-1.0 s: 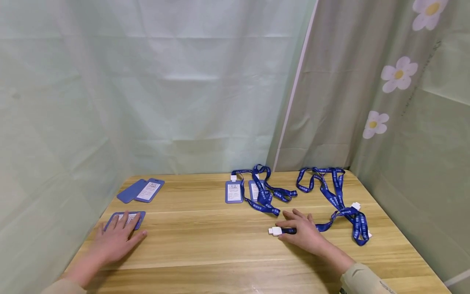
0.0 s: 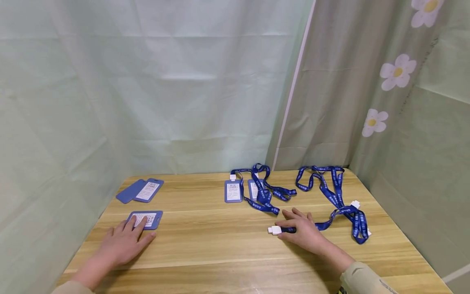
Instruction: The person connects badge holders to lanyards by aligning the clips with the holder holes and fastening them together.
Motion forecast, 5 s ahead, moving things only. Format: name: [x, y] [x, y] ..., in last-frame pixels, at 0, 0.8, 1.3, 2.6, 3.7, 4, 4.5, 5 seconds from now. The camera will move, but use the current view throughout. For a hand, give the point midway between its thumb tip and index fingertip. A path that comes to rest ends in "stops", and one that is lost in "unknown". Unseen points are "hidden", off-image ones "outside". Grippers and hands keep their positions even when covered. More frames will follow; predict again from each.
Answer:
blue badge holder with white card: [144, 220] [157, 219] [178, 220] [227, 227] [239, 235] [241, 235] [244, 236] [245, 236]
left hand: [141, 227] [153, 230] [174, 231] [215, 231] [218, 236] unknown

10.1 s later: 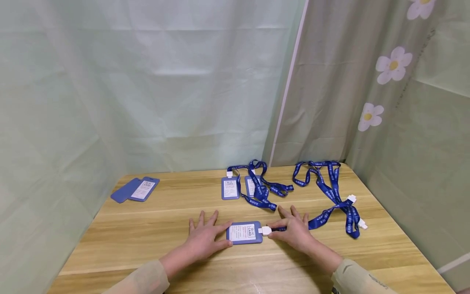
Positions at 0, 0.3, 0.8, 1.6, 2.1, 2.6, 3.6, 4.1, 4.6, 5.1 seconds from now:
blue badge holder with white card: hidden [244, 233] [223, 232] [179, 225] [169, 218] [180, 210] [185, 204] [196, 196] [202, 194] [206, 190]
blue lanyard with white clip: [320, 220] [321, 220] [318, 223] [260, 225] [244, 218] [234, 216] [234, 216] [231, 218] [236, 215] [240, 208]
right hand: [260, 233] [262, 232] [267, 231] [272, 228] [275, 230] [260, 232] [265, 237] [255, 227] [262, 231] [261, 220]

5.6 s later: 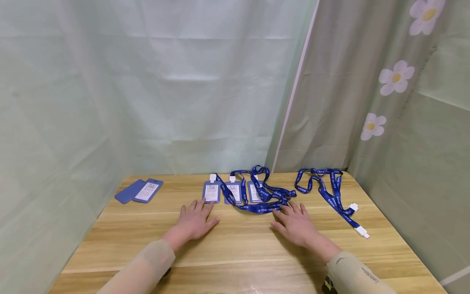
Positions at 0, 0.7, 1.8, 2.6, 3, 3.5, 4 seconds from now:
left hand: [207, 211] [215, 214] [260, 229] [302, 246] [312, 246] unknown
right hand: [265, 218] [278, 220] [324, 204] [352, 206] [348, 209] [345, 210] [348, 205]

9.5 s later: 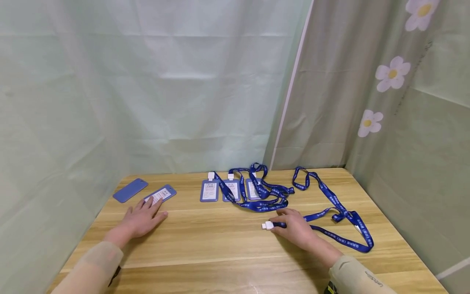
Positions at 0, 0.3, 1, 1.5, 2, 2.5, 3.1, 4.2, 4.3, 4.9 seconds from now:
blue badge holder with white card: [159, 196] [166, 199] [188, 214] [206, 220] [223, 227] [232, 231] [237, 230] stops
left hand: [155, 208] [160, 211] [179, 226] [196, 233] [213, 240] [215, 235] [218, 229] stops

